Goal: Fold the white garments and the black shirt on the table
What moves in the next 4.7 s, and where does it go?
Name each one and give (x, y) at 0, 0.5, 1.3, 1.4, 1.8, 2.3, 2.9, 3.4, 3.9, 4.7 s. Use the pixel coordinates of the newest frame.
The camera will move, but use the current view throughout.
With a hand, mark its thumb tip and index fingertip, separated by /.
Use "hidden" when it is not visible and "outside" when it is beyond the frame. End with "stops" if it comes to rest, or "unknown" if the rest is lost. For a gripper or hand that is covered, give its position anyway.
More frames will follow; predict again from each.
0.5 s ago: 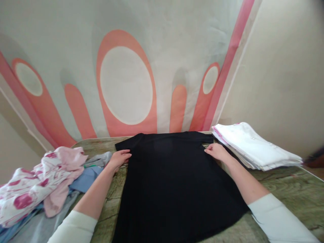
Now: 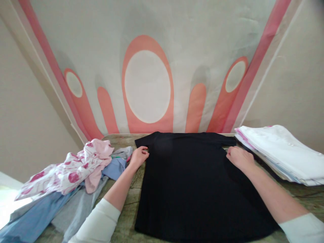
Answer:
black T-shirt: (186, 172) (186, 172) (187, 172) (186, 172) (188, 172) (189, 172) (189, 172) (192, 173) (194, 173) (194, 176)
left hand: (148, 154)/(148, 149) (147, 154)/(148, 150) (149, 155)/(148, 150) (149, 155)/(148, 150) (148, 156)/(148, 150) (150, 159)/(149, 154) (150, 161)/(150, 157) (159, 173)/(158, 161) (161, 175)/(159, 160) (166, 184)/(169, 170)
right hand: (228, 154)/(229, 155) (215, 157)/(218, 161) (234, 159)/(237, 163) (234, 159)/(237, 163) (240, 160)/(242, 160) (225, 166)/(227, 168) (227, 168)/(228, 171) (251, 176)/(257, 183) (254, 184)/(257, 182) (226, 207)/(215, 188)

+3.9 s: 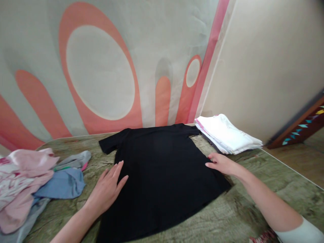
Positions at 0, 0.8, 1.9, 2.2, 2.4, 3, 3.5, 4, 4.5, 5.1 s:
black T-shirt: (160, 168) (160, 170) (161, 173) (161, 173) (161, 173) (166, 172) (165, 172) (165, 172) (165, 172) (162, 175)
left hand: (126, 179)/(124, 162) (131, 187)/(135, 171) unknown
right hand: (207, 165)/(209, 162) (186, 191)/(177, 177) (197, 192)/(185, 180) (213, 187)/(205, 181) (166, 211)/(154, 210) (232, 213)/(221, 208) (216, 216)/(211, 217) (221, 212)/(215, 213) (229, 218)/(223, 222) (217, 225)/(213, 226)

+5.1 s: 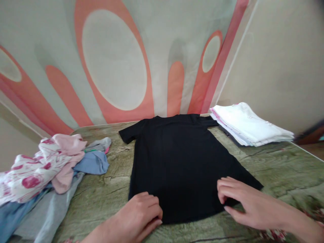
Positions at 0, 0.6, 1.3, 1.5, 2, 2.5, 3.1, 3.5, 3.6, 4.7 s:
left hand: (159, 220)/(161, 223) (160, 217)/(158, 209) (144, 185)/(143, 165) (144, 185)/(143, 165) (144, 185)/(146, 166) (145, 185)/(146, 166) (144, 184)/(145, 166) (163, 161)/(164, 146) (160, 155)/(159, 143) (145, 120)/(144, 121)
right hand: (230, 208)/(225, 208) (207, 214)/(204, 219) (147, 183)/(143, 163) (170, 161)/(168, 147) (196, 163)/(192, 149) (237, 151)/(234, 149) (240, 161)/(245, 168) (241, 166)/(241, 165) (242, 169)/(242, 168) (188, 118)/(192, 120)

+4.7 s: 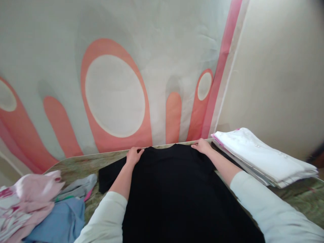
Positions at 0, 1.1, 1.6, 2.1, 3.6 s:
black T-shirt: (175, 197) (171, 194) (172, 194) (175, 195) (179, 205)
left hand: (143, 149)/(142, 149) (148, 151)/(149, 149) (150, 152)/(148, 148) (149, 151)/(148, 147) (211, 192)/(210, 191)
right hand: (191, 147)/(195, 148) (144, 181)/(141, 169) (181, 158)/(183, 150) (207, 160)/(207, 155) (206, 161)/(201, 155)

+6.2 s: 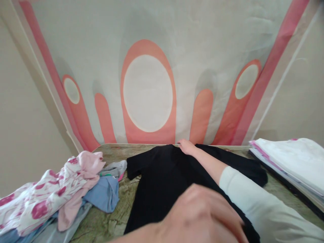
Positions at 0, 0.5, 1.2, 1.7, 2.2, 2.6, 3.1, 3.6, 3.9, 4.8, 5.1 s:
left hand: (214, 215)/(214, 209) (187, 178)/(182, 166) (187, 178)/(182, 164) (185, 170)/(180, 160) (173, 151)/(172, 145) (166, 152)/(165, 147) unknown
right hand: (179, 145)/(177, 145) (171, 141)/(170, 142) (192, 153)/(189, 147) (202, 153)/(202, 147) unknown

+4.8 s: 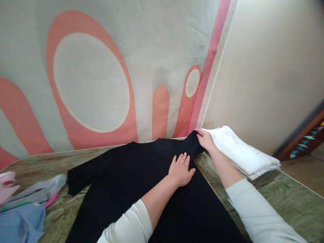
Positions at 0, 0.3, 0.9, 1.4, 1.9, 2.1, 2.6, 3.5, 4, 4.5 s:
right hand: (198, 136)/(194, 130) (195, 143)/(195, 134) (200, 153)/(200, 144) (206, 157)/(201, 154) (188, 141)/(188, 141) (187, 141)/(189, 142) (189, 139)/(188, 140) (163, 153)/(163, 145) unknown

